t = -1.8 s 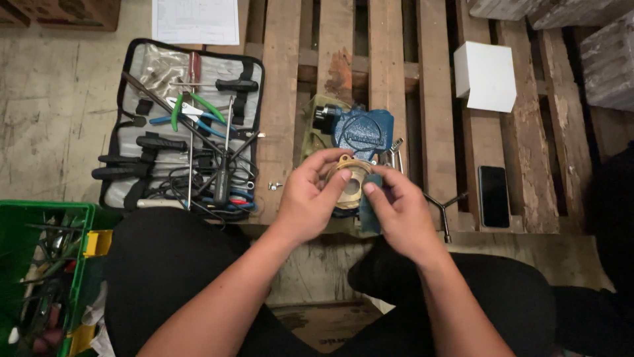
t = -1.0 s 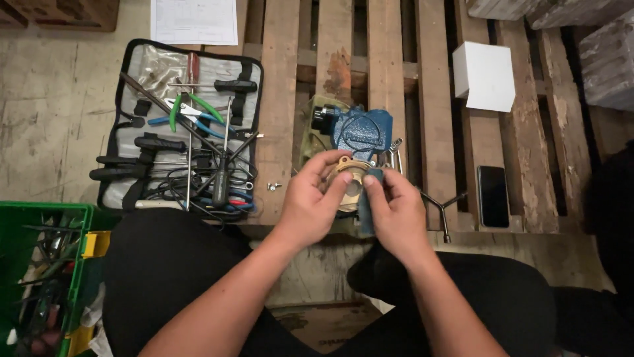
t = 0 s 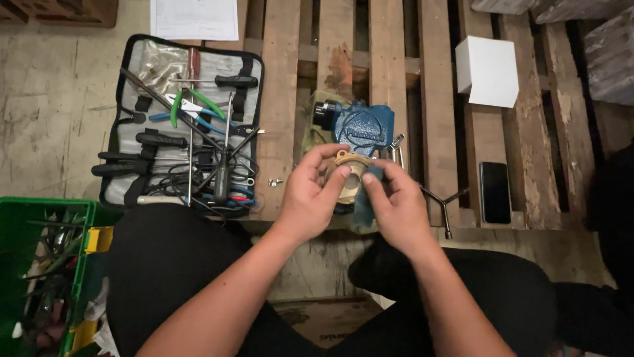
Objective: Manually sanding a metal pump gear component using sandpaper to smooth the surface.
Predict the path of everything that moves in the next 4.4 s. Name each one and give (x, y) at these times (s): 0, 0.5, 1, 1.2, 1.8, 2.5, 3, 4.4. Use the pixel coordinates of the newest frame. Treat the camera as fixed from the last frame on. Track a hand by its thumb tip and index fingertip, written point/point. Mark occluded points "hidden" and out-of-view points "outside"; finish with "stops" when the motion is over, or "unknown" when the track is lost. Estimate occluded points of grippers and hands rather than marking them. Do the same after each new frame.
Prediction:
round brass pump cover: (350, 178) (349, 178) (351, 179) (351, 180) (352, 180) (351, 182) (355, 182) (346, 197)
blue-grey sandpaper piece: (366, 198) (376, 191) (363, 199) (367, 202) (367, 201) (368, 206) (373, 195) (360, 209)
left hand: (346, 169)/(345, 146) (341, 167)/(335, 149) (344, 169)/(336, 156) (340, 170)/(333, 157) (344, 173)/(335, 159) (344, 175)/(336, 161) (351, 175)/(342, 161) (335, 173)/(351, 162)
right hand: (366, 181)/(364, 166) (390, 166)/(390, 164) (369, 174)/(375, 167) (363, 179)/(365, 168) (365, 181)/(370, 168) (361, 186)/(365, 177) (380, 166)/(373, 175) (352, 196)/(359, 183)

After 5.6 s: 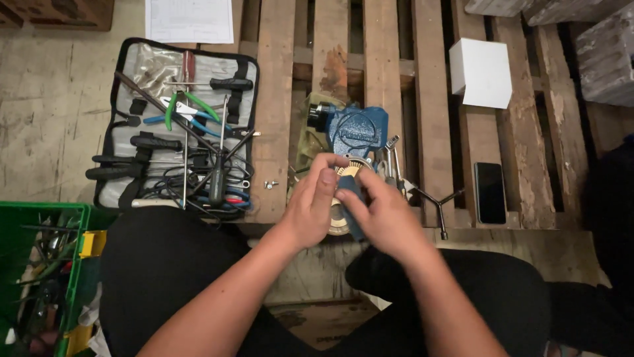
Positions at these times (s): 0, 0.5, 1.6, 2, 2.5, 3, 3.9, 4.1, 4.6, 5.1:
round brass pump cover: (340, 208) (337, 210) (333, 194) (332, 186) (337, 186) (335, 176) (344, 182) stops
blue-grey sandpaper piece: (352, 204) (352, 209) (378, 193) (365, 195) (365, 195) (355, 200) (347, 196) (347, 201) (349, 199) (351, 206)
left hand: (326, 170)/(346, 166) (326, 171)/(347, 167) (311, 153)/(343, 155) (317, 154)/(340, 150) (328, 161)/(337, 147) (322, 163)/(325, 141) (333, 173)/(347, 150) (338, 179)/(348, 151) (341, 187)/(352, 155) (333, 178)/(355, 159)
right hand: (340, 199)/(354, 194) (340, 205)/(354, 199) (387, 169)/(383, 186) (368, 182)/(375, 176) (369, 179)/(377, 178) (358, 184)/(366, 184) (343, 201)/(360, 164) stops

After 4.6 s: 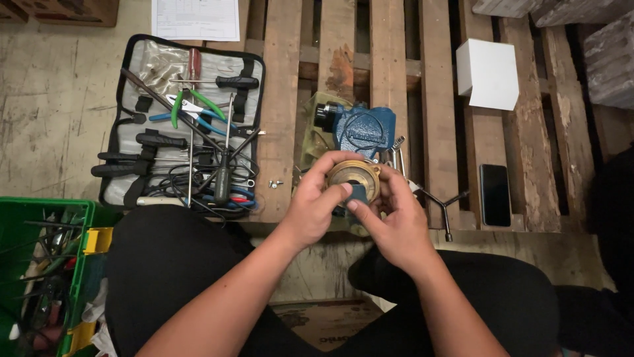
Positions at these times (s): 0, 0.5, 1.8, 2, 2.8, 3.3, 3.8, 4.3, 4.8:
round brass pump cover: (354, 183) (355, 185) (355, 187) (358, 189) (359, 190) (358, 191) (360, 186) (364, 191) (367, 185)
blue-grey sandpaper piece: (357, 200) (358, 207) (358, 207) (365, 209) (358, 211) (360, 212) (358, 209) (363, 212) (366, 203)
right hand: (350, 203)/(368, 167) (352, 206)/(368, 168) (356, 211)/(369, 171) (355, 211)/(368, 171) (351, 209)/(367, 170) (352, 209)/(366, 171) (349, 202)/(364, 171) (350, 202)/(372, 185) (357, 188)/(372, 175)

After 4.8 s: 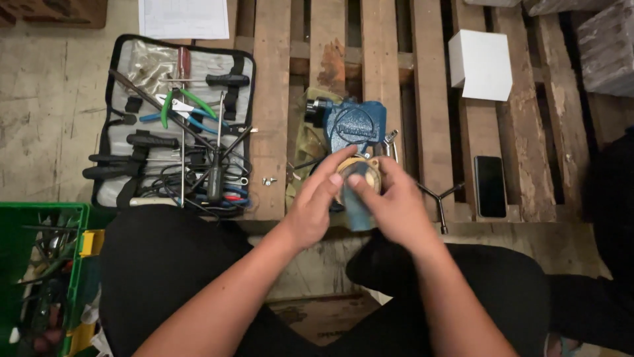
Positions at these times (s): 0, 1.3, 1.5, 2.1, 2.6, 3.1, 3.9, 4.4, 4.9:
round brass pump cover: (358, 180) (348, 184) (350, 186) (345, 179) (343, 179) (346, 182) stops
blue-grey sandpaper piece: (358, 199) (377, 194) (372, 191) (358, 193) (361, 189) (368, 184) (371, 179) (362, 190) (354, 196)
left hand: (337, 177)/(356, 149) (336, 176)/(349, 141) (335, 179)/(350, 142) (329, 178)/(345, 140) (329, 176)/(347, 142) (328, 175)/(351, 141) (331, 180)/(355, 159) (329, 176)/(351, 152) (335, 182)/(352, 152)
right hand: (348, 184)/(363, 170) (374, 172)/(391, 156) (365, 171)/(387, 160) (365, 177)/(382, 170) (380, 170)/(385, 167) (361, 179)/(361, 170) (358, 181)/(360, 177) (357, 187)/(361, 165) (346, 205)/(362, 167)

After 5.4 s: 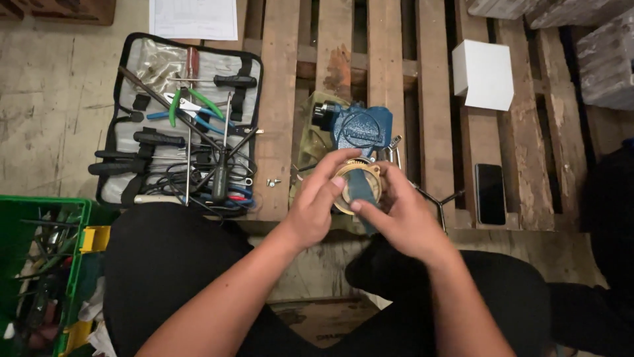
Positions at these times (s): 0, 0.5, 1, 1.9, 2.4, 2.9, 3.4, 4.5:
left hand: (341, 181)/(360, 153) (339, 178)/(360, 152) (341, 180)/(358, 151) (346, 186)/(363, 151) (340, 184)/(355, 142) (347, 189)/(359, 140) (341, 184)/(352, 135) (338, 185)/(349, 139)
right hand: (351, 209)/(368, 172) (353, 204)/(365, 169) (370, 179)/(368, 162) (366, 183)/(365, 171) (356, 187)/(361, 175) (358, 186)/(365, 178) (357, 182)/(364, 169) (352, 186)/(362, 171)

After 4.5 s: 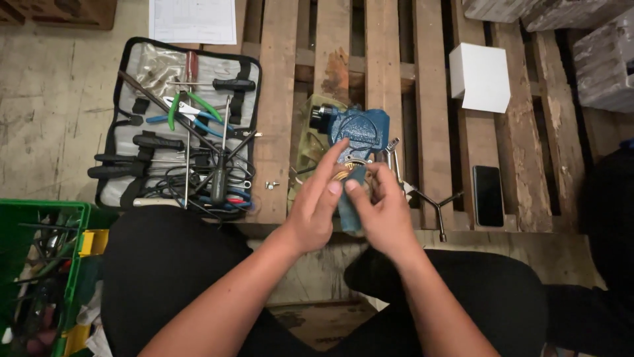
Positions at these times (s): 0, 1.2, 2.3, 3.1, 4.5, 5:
round brass pump cover: (345, 188) (342, 190) (339, 188) (332, 193) (330, 195) (336, 201)
blue-grey sandpaper piece: (351, 200) (380, 197) (357, 169) (345, 181) (354, 187) (362, 192)
left hand: (335, 185)/(346, 140) (356, 192)/(352, 161) (362, 198)/(354, 180) (351, 210)/(337, 192) (350, 199)/(339, 190) (345, 198)/(342, 193)
right hand: (350, 187)/(359, 171) (378, 184)/(386, 173) (368, 193)/(356, 175) (358, 202)/(344, 184) (365, 215)/(351, 186) (365, 205)/(359, 195)

